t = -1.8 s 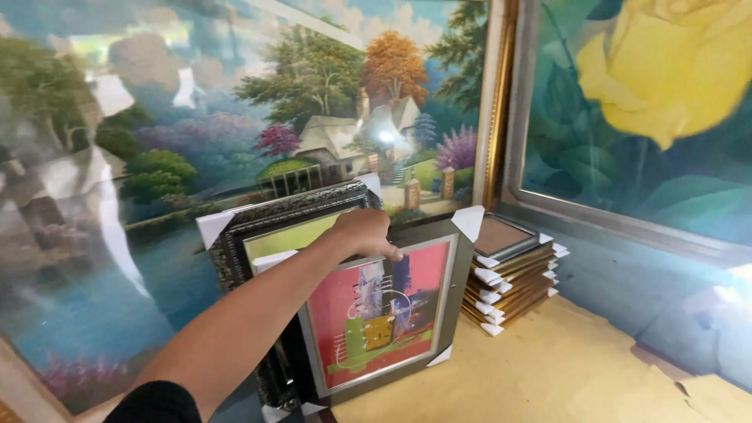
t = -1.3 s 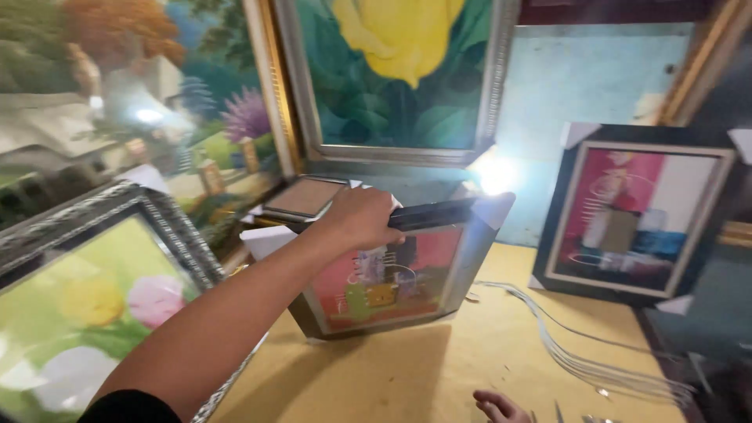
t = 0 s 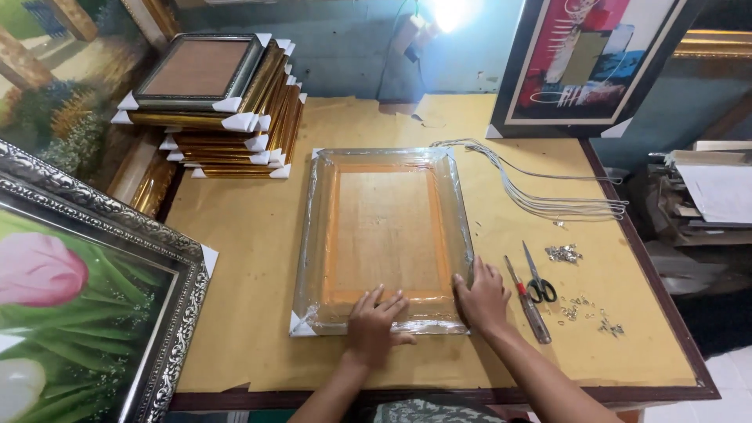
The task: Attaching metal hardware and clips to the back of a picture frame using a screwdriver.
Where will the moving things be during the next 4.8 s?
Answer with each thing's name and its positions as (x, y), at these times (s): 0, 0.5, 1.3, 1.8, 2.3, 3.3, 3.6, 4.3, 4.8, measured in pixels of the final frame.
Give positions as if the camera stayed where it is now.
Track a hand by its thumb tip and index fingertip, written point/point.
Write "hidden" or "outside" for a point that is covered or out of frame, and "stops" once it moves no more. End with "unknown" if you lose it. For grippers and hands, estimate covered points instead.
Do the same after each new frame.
black picture frame with pink abstract art and taped wooden back: (383, 237) (385, 235) (384, 235) (383, 234) (395, 234) (405, 238) stops
small metal hanger clip: hidden hidden hidden hidden hidden (575, 298) (587, 298) (604, 284) (588, 282)
left hand: (414, 346)/(406, 301) (337, 283)/(312, 255) (321, 278)/(305, 258) (323, 280)/(307, 260) (391, 288)/(371, 261) (574, 305)/(578, 304) (587, 300)/(587, 299) (600, 288)/(598, 285) (584, 283)/(582, 279)
right hand: (456, 276)/(477, 255) (455, 280)/(464, 258) (456, 280)/(468, 254) (456, 282)/(471, 253) (509, 277)/(508, 262) (611, 277)/(604, 269) (602, 265)/(599, 265) (608, 284)/(603, 278) (600, 269)/(596, 270)

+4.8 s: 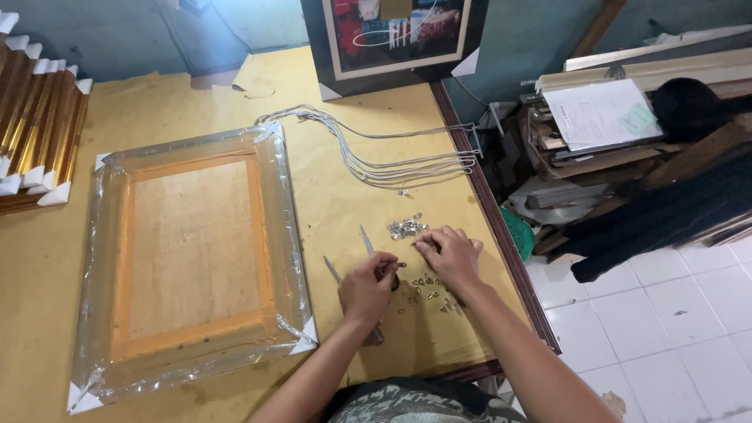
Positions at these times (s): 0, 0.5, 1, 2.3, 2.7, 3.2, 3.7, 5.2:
right hand: (416, 245)/(417, 245) (422, 243)/(418, 233) (412, 248)/(414, 243) (405, 246)/(407, 246) (402, 249)/(404, 246) (402, 249)/(401, 244) (402, 252)/(397, 246) (414, 272)/(405, 253)

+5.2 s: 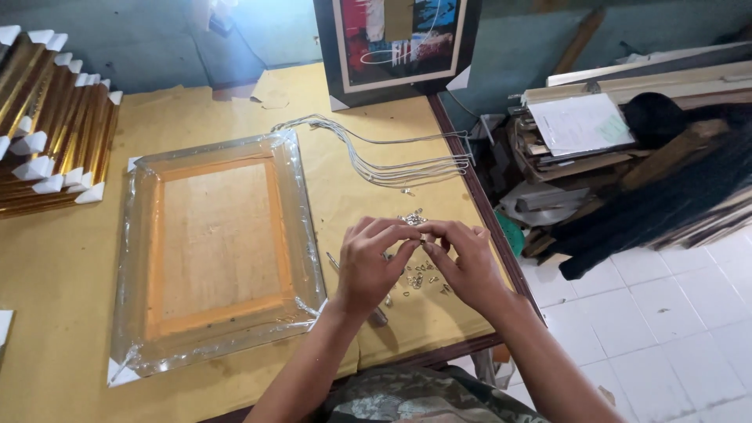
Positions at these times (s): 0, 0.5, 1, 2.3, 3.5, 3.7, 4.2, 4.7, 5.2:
small metal hanger clip: (422, 239) (435, 243) (425, 252) (427, 256) (425, 260) (436, 266) (424, 265) (417, 268) (410, 270)
left hand: (416, 240)/(420, 234) (431, 241)/(433, 242) (423, 255)/(419, 255) (422, 263)/(419, 261) (420, 265)/(419, 267) (434, 273)/(432, 272) (420, 267)/(419, 269) (414, 271)/(413, 274) (403, 274)/(402, 278)
right hand: (425, 244)/(418, 228) (457, 238)/(449, 215) (427, 260)/(426, 251) (431, 257)/(433, 253) (435, 260)/(440, 266) (440, 261)/(451, 269) (431, 272)/(435, 276) (426, 272)/(426, 269) (432, 278)/(428, 272)

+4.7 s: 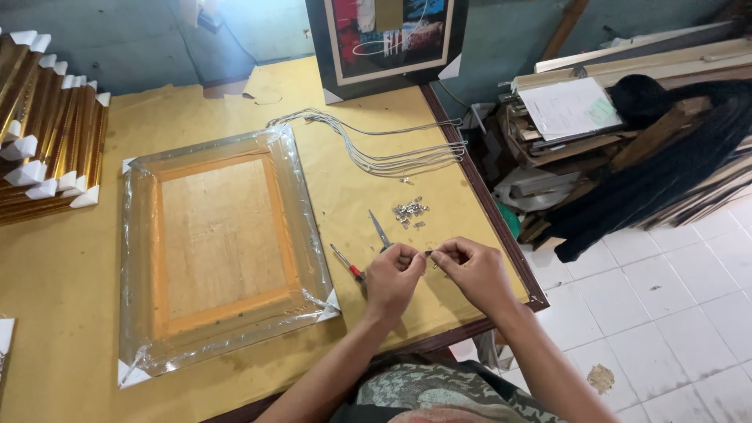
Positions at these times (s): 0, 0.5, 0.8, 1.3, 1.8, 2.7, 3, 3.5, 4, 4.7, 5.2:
small metal hanger clip: (427, 253) (418, 256) (412, 254) (408, 249) (407, 248) (414, 255) stops
left hand: (424, 255)/(422, 259) (411, 260)/(411, 264) (406, 260)/(407, 263) (402, 254)/(404, 257) (399, 254)/(400, 257) (409, 260)/(410, 263) (409, 259)/(409, 261) (414, 257)/(412, 258) stops
right hand: (436, 255)/(436, 253) (439, 264)/(434, 258) (433, 263)/(436, 262) (431, 261)/(442, 260) (427, 266)/(439, 266) (421, 255)/(416, 245) (421, 256)/(416, 244) (426, 253)/(423, 245) (424, 253)/(420, 246) (423, 253)/(423, 244) (420, 258)/(417, 253)

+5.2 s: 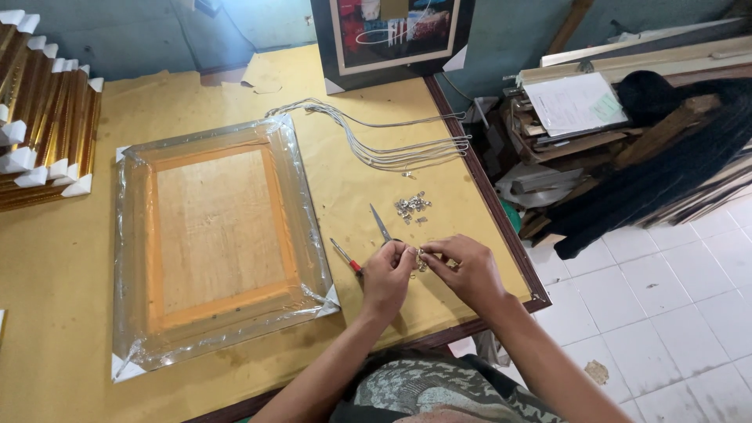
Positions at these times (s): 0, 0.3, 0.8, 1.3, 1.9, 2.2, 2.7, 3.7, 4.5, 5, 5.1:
left hand: (413, 250)/(415, 256) (417, 249)/(418, 254) (421, 252)/(422, 256) (418, 255)/(421, 259) (419, 249)/(423, 254) (416, 248)/(421, 254) (421, 243)/(422, 245) (413, 248)/(416, 256) (418, 254)/(423, 260) (415, 241)/(415, 240) (416, 244)/(415, 242)

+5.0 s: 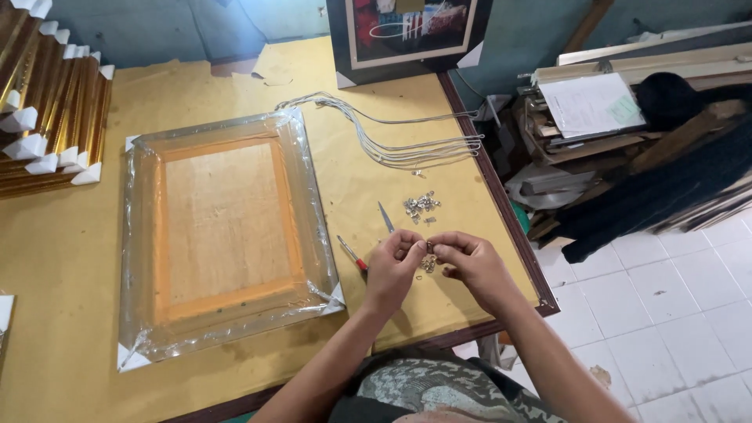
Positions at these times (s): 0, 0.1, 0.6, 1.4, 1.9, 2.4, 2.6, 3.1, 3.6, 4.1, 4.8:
small metal hanger clip: (429, 246) (428, 247) (433, 246) (433, 248) (430, 246) (431, 249) (429, 248) (428, 249) (427, 255) (427, 261) (417, 263)
left hand: (423, 243)/(423, 243) (424, 247)/(423, 244) (432, 246)/(433, 241) (427, 249)/(426, 246) (426, 251)/(426, 244) (427, 253)/(427, 244) (424, 251)/(425, 245) (422, 248)/(425, 250) (424, 256)/(418, 265) (425, 264)/(423, 269) (417, 264)/(416, 265)
right hand: (433, 252)/(429, 241) (431, 252)/(428, 243) (436, 248)/(432, 236) (438, 255)/(433, 249) (436, 253)/(432, 246) (436, 253)/(433, 252) (436, 251)/(431, 250) (432, 253)/(434, 245) (432, 258)/(431, 248) (453, 258)/(448, 248) (444, 258)/(447, 261)

